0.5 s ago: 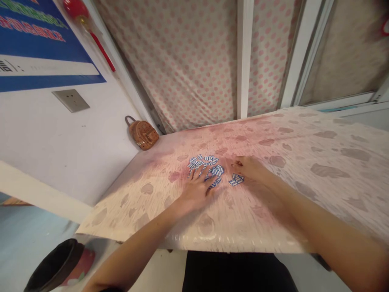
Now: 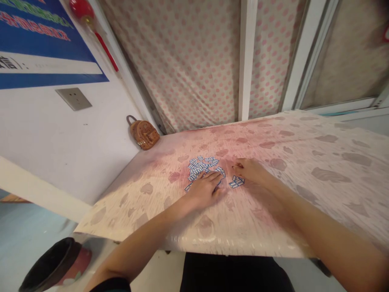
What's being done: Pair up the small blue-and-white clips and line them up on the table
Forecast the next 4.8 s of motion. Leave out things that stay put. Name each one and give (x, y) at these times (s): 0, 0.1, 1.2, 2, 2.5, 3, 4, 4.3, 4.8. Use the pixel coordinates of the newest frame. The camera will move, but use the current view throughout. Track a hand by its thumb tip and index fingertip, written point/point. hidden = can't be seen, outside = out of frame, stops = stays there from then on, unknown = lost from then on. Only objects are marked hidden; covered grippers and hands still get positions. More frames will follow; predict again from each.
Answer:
pile of small blue-and-white clips: (205, 170) (205, 169) (204, 168) (212, 174) (213, 177) (214, 177) (213, 179) (214, 180) (214, 175)
left hand: (227, 189)/(226, 176) (227, 194)/(227, 180) (224, 180)/(221, 168) (212, 194)/(206, 177) (204, 179)/(203, 168) (205, 189)/(205, 177) (209, 171)/(208, 161) (217, 168)/(212, 160) (220, 189)/(217, 172)

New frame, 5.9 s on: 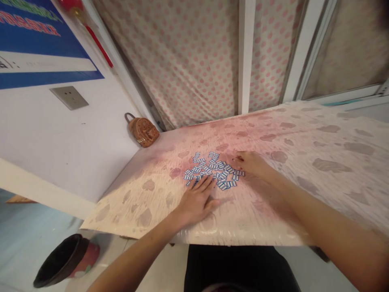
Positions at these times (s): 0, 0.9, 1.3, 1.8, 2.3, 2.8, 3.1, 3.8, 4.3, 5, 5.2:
small stack of blue-and-white clips: hidden hidden hidden hidden (201, 162) (206, 166) (207, 169) (207, 165) (215, 153) (217, 150) (217, 150)
left hand: (220, 202)/(219, 182) (238, 197)/(232, 173) (235, 192)/(235, 175) (194, 154)/(196, 155) (204, 169)/(201, 168) (205, 174)/(203, 172) (207, 171)/(204, 171) (207, 169)/(204, 168) (205, 174)/(201, 174) (189, 176)/(187, 173) (188, 166)/(187, 164)
right hand: (235, 160)/(237, 164) (242, 155)/(243, 161) (236, 160)/(237, 166) (243, 150)/(246, 157) (219, 147)/(223, 153) (218, 153)/(219, 157) (209, 167)/(210, 170) (216, 156)/(218, 161) (220, 152)/(221, 154) (222, 149)/(224, 152) (222, 149)/(223, 153)

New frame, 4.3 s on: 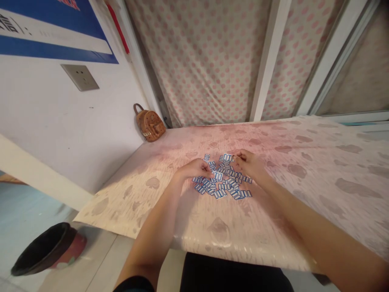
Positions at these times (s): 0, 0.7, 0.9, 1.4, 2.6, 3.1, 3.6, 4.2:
left hand: (217, 180)/(211, 178) (197, 179)/(195, 175) (197, 168)/(196, 165) (202, 170)/(202, 167) (223, 163)/(215, 164) stops
right hand: (234, 158)/(235, 160) (236, 154)/(238, 158) (237, 155)/(237, 159) (237, 156)/(237, 158) (229, 158)/(231, 161) (227, 159)/(231, 163) stops

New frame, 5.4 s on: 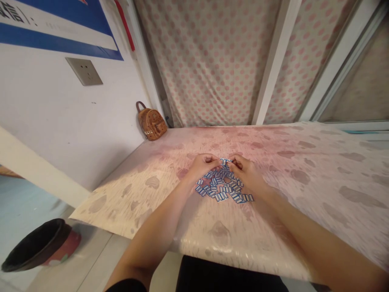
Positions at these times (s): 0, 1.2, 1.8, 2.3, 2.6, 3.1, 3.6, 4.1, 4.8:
small stack of blue-and-white clips: (224, 161) (216, 157) (225, 161) (226, 162) (226, 161) (220, 156) stops
left hand: (224, 162)/(221, 164) (213, 158)/(212, 160) (222, 161)/(220, 164) (225, 163)/(222, 164) (223, 161)/(221, 164) (217, 157)/(217, 160) (213, 156)/(213, 158) stops
right hand: (229, 163)/(228, 166) (232, 166)/(227, 168) (232, 162)/(233, 164) (233, 162)/(233, 165) (229, 166)/(224, 155) (238, 161)/(232, 156) (230, 174)/(228, 168) (239, 162)/(235, 164) (234, 173)/(229, 170)

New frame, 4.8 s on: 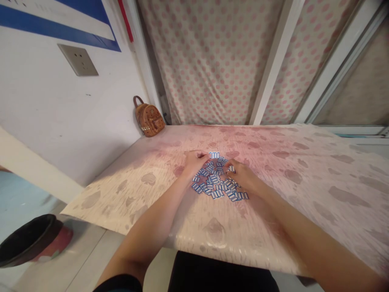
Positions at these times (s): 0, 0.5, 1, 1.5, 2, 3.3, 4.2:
small stack of blue-and-white clips: (215, 155) (215, 154) (214, 154) (214, 155) (214, 155) (223, 161) (224, 160)
left hand: (210, 156)/(211, 158) (211, 155)/(211, 157) (210, 155)/(210, 157) (210, 155)/(210, 157) (210, 156)/(211, 157) (222, 162)/(220, 164) (221, 160)/(219, 163)
right hand: (230, 171)/(225, 169) (234, 162)/(230, 161) (226, 175)/(214, 182) (235, 168)/(229, 171) (223, 177)/(228, 177) (229, 161)/(234, 166) (226, 164)/(221, 157)

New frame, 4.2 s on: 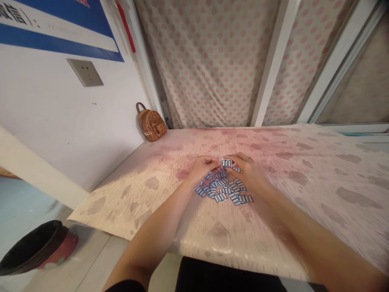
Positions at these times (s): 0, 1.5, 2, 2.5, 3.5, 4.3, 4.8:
small stack of blue-and-white clips: (227, 163) (218, 157) (219, 156) (226, 159) (221, 157) stops
left hand: (223, 163)/(222, 166) (214, 157)/(214, 160) (215, 157)/(216, 160) (220, 160)/(221, 161) (218, 158)/(219, 160) stops
right hand: (229, 167)/(223, 160) (224, 193)/(217, 193) (233, 161)/(233, 164) (234, 161)/(237, 166) (230, 175)/(233, 177) (237, 189)/(230, 187) (241, 170)/(234, 168)

